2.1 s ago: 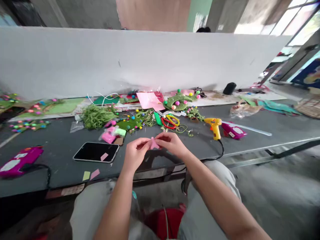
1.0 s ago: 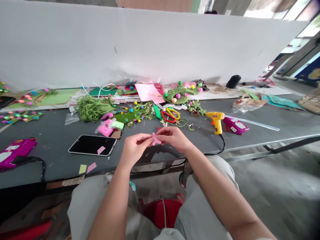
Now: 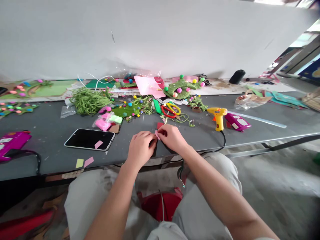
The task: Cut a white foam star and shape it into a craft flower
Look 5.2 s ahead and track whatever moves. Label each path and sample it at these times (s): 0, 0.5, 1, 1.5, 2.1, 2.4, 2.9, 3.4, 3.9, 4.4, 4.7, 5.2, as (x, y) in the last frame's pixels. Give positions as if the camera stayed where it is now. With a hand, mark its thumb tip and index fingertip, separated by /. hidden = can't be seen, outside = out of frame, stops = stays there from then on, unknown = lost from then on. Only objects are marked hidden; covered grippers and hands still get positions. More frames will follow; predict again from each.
yellow hot glue gun: (218, 115) (218, 115) (218, 115) (217, 114) (191, 127) (182, 131) (179, 130) (179, 130) (180, 131) (179, 131) (179, 130) (215, 112)
left hand: (154, 141)/(158, 140) (160, 139)/(158, 134) (159, 136)/(159, 137) (163, 138)/(159, 139) (158, 135)/(159, 137) stops
right hand: (158, 134)/(158, 137) (164, 130)/(163, 130) (208, 127)/(219, 135) (209, 119)/(217, 123) (185, 131)/(185, 137) (176, 132)/(183, 143) (174, 134)/(185, 141) (174, 136)/(180, 140) (176, 136)/(178, 141) (174, 136)/(185, 141) (174, 136)/(188, 140) (206, 113)/(207, 117)

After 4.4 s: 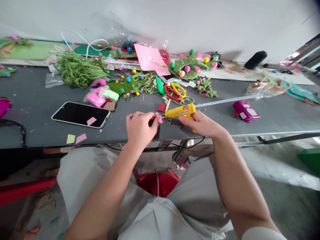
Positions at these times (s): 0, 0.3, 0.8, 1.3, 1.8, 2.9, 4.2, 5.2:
yellow hot glue gun: (185, 113) (184, 112) (227, 97) (231, 98) (230, 100) stops
small red and brown cardboard square: (162, 107) (162, 107) (162, 107) (162, 107) (162, 107) (162, 106) (160, 110) (156, 114)
left hand: (158, 118)/(159, 119) (158, 117)/(158, 118) (158, 118)/(159, 119) (160, 126)/(162, 122) (161, 129)/(162, 122) (163, 129)/(162, 122) (157, 107)/(158, 110) (159, 110)/(155, 109)
right hand: (177, 118)/(188, 126) (177, 119)/(191, 125) (216, 97)/(215, 103) (220, 100)/(225, 106) (222, 106)/(227, 107) (160, 110)/(161, 104) (160, 118)/(158, 106) (158, 121)/(159, 114)

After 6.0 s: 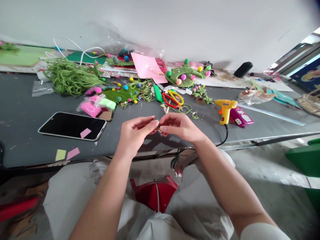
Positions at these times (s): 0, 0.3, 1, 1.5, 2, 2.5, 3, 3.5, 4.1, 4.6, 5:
left hand: (159, 122)/(155, 117) (159, 122)/(155, 117) (159, 122)/(155, 117) (160, 123)/(155, 115) (157, 124)/(154, 116) (156, 127)/(155, 119) (152, 124)/(153, 120) (149, 122)/(153, 119) (154, 124)/(155, 118) stops
right hand: (161, 130)/(161, 125) (161, 129)/(160, 125) (161, 129)/(159, 126) (158, 127)/(155, 127) (157, 129)/(156, 132) (157, 129)/(157, 134) (155, 130)/(155, 133) (156, 129)/(155, 132) stops

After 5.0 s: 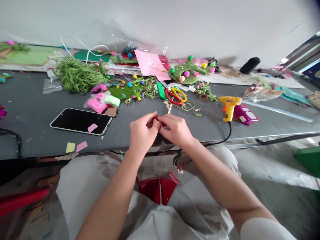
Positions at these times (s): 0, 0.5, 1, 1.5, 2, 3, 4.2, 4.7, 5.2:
small red and brown cardboard square: (158, 119) (157, 117) (159, 115) (159, 115) (161, 116) (162, 114) (161, 114) (174, 109) (190, 99)
left hand: (156, 121)/(160, 114) (157, 119)/(157, 112) (162, 117)/(158, 111) (159, 118)/(159, 111) (160, 121)/(164, 116) (153, 113)/(151, 110) (163, 118)/(163, 111) (158, 119)/(163, 119) (159, 119)/(164, 120)
right hand: (159, 124)/(156, 126) (161, 121)/(159, 125) (164, 119)/(160, 123) (162, 121)/(157, 119) (161, 121)/(159, 118) (167, 115)/(163, 115) (163, 113)/(160, 116) (175, 103)/(173, 106) (191, 99)/(188, 98)

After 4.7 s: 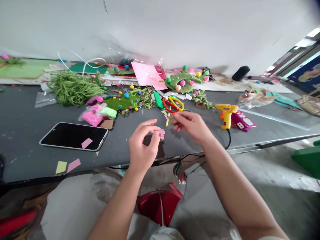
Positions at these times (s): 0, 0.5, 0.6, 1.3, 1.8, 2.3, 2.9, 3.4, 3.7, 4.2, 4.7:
small red and brown cardboard square: (173, 120) (188, 108) (184, 107) (190, 88) hidden hidden hidden (189, 96) stops
small white foam piece: (181, 96) (181, 96) (181, 96) (181, 96) hidden hidden (187, 94) (174, 140) (174, 136) stops
left hand: (157, 132)/(162, 131) (158, 131)/(164, 132) (159, 131)/(163, 131) (153, 130)/(158, 129) (156, 129)/(160, 129) (153, 130)/(157, 129) (155, 133)/(160, 133) (167, 148)/(171, 141) (171, 162)/(174, 145) (173, 160)/(177, 145) (172, 161)/(176, 148)
right hand: (174, 114)/(171, 117) (189, 109)/(186, 107) (186, 110)/(182, 106) (191, 91)/(189, 88) (181, 97)/(176, 96) unknown

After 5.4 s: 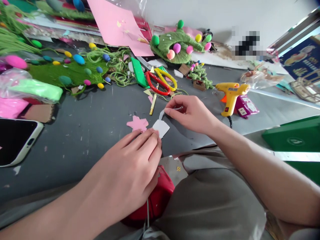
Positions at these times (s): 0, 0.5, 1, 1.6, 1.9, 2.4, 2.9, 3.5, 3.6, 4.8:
small white foam piece: (161, 128) (161, 128) (164, 124) (168, 122) (168, 121) (167, 126) (166, 126) (168, 126) (168, 126) (164, 122)
green utility knife: (138, 72) (138, 72) (138, 72) (138, 72) (138, 72) (137, 68) (141, 60) (211, 63) (214, 65) (225, 112)
thin white foam scrap: (162, 114) (170, 99) (182, 91) (193, 101) hidden hidden hidden hidden hidden hidden
left hand: (158, 167)/(167, 146) (155, 159)/(161, 144) (160, 160)/(165, 137) (165, 161)/(171, 134) (169, 161)/(171, 133) (178, 164)/(171, 147) (174, 164)/(170, 147) (171, 162)/(170, 151) (171, 162)/(170, 150) (163, 158)/(168, 133)
right hand: (166, 111)/(166, 114) (173, 104)/(169, 102) (182, 99)/(177, 89) (193, 94)/(194, 97) (191, 90)/(189, 94) (131, 78)/(142, 77) (139, 62)/(147, 65) (245, 40)/(223, 65) (252, 39)/(224, 65) (183, 108)/(188, 111)

